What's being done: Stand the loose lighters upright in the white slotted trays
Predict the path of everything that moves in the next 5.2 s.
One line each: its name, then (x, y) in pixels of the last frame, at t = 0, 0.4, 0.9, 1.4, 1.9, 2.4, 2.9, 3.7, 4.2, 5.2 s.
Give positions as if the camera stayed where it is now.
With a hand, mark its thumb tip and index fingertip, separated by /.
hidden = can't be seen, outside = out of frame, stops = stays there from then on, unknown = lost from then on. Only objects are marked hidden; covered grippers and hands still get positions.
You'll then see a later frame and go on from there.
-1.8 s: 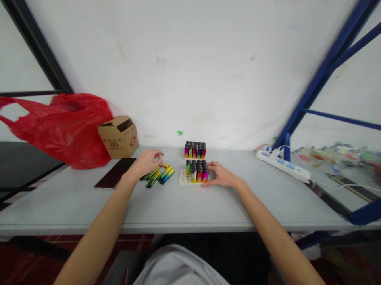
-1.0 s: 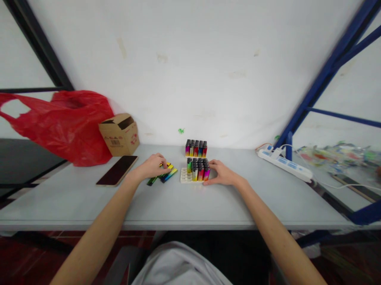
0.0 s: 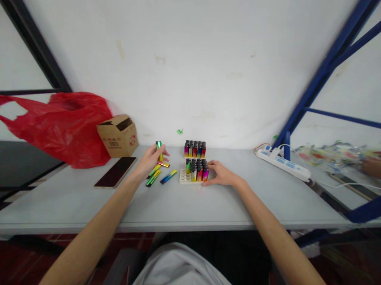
green-yellow lighter: (160, 150) (178, 164) (178, 164) (177, 163) (186, 168) (188, 169) (188, 166) (188, 169) stops
red-yellow lighter: (164, 165) (164, 165) (164, 165) (164, 165) (164, 165) (164, 165) (164, 165) (162, 155) (178, 159) (177, 166)
left hand: (168, 145)/(164, 152) (183, 154)/(182, 168) (180, 155)/(179, 168) (180, 158)/(179, 167) (189, 162)/(186, 164) (189, 169)/(191, 167) (189, 169)/(185, 167) (169, 162)/(168, 154) (184, 162)/(181, 150) (181, 160)/(179, 168)

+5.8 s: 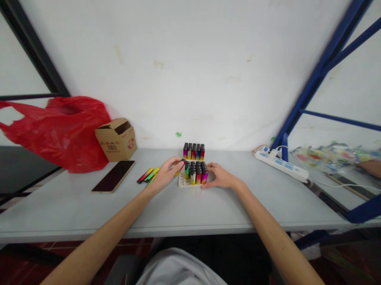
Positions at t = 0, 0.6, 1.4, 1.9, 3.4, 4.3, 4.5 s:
red-yellow lighter: (179, 168) (187, 174) stops
green-yellow lighter: (151, 180) (151, 180) (151, 180) (151, 180) (174, 166) (176, 167) (182, 176)
left hand: (185, 162)/(184, 164) (188, 172)/(188, 168) (188, 174)/(188, 168) (152, 175)/(151, 174) (177, 159)/(175, 170) (181, 163)/(180, 167) (185, 169)/(184, 171)

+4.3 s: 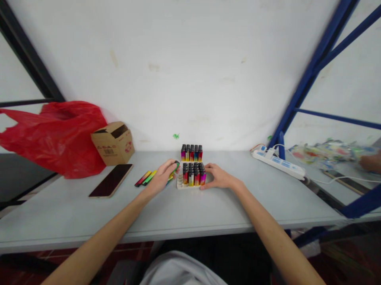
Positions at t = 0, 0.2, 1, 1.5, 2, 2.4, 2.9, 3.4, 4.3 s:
green-yellow lighter: (174, 169) (181, 177) (186, 179) stops
blue-yellow lighter: (170, 180) (170, 180) (170, 180) (170, 180) (164, 174) (172, 167) (170, 172) (170, 172) (179, 171)
left hand: (179, 164)/(178, 169) (183, 171)/(183, 173) (184, 178)/(185, 168) (158, 185)/(155, 183) (163, 173)/(160, 171) (176, 159)/(177, 165) (173, 167)/(170, 176) (174, 162)/(174, 170) (182, 171)/(184, 168)

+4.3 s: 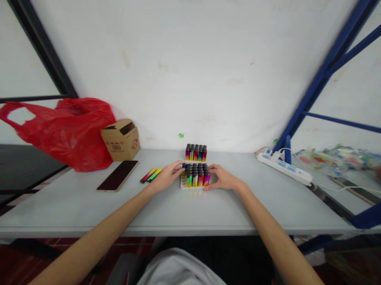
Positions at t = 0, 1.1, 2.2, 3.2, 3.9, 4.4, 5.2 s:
green-yellow lighter: (154, 175) (172, 171) (170, 167) (174, 167) (184, 173) stops
red-yellow lighter: (148, 176) (148, 176) (148, 176) (148, 176) (148, 176) (148, 176) (170, 167)
left hand: (186, 170)/(188, 167) (175, 163)/(167, 163) (173, 160)/(176, 169) (179, 163)/(178, 166) (183, 171)/(184, 168) (178, 170)/(176, 167) (171, 161)/(166, 161)

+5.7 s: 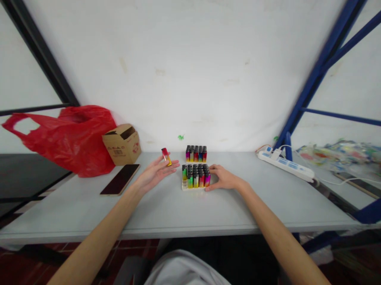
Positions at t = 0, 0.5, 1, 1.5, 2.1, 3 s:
red-yellow lighter: (167, 157) (168, 162) (169, 165) (169, 166) (184, 175) (184, 175)
left hand: (170, 162)/(171, 158) (173, 164)/(174, 163) (170, 158)/(169, 169) (170, 159)/(173, 168) (184, 172)/(184, 170) (184, 173)/(187, 161)

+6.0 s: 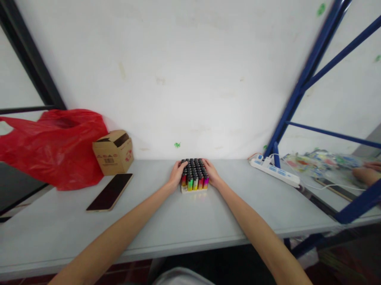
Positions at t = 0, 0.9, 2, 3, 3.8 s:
white slotted tray of lighters: (195, 181) (204, 191) (213, 171) stops
white slotted tray of lighters: (193, 165) (180, 184) (165, 181) (158, 189) (164, 189)
left hand: (188, 161)/(186, 162) (178, 183)/(176, 175) (173, 168)/(170, 170) (167, 174)/(167, 179) (153, 177)/(155, 178)
right hand: (202, 159)/(199, 160) (209, 200)/(203, 180) (180, 182)/(186, 161) (158, 208)/(167, 166) (165, 205)/(171, 170)

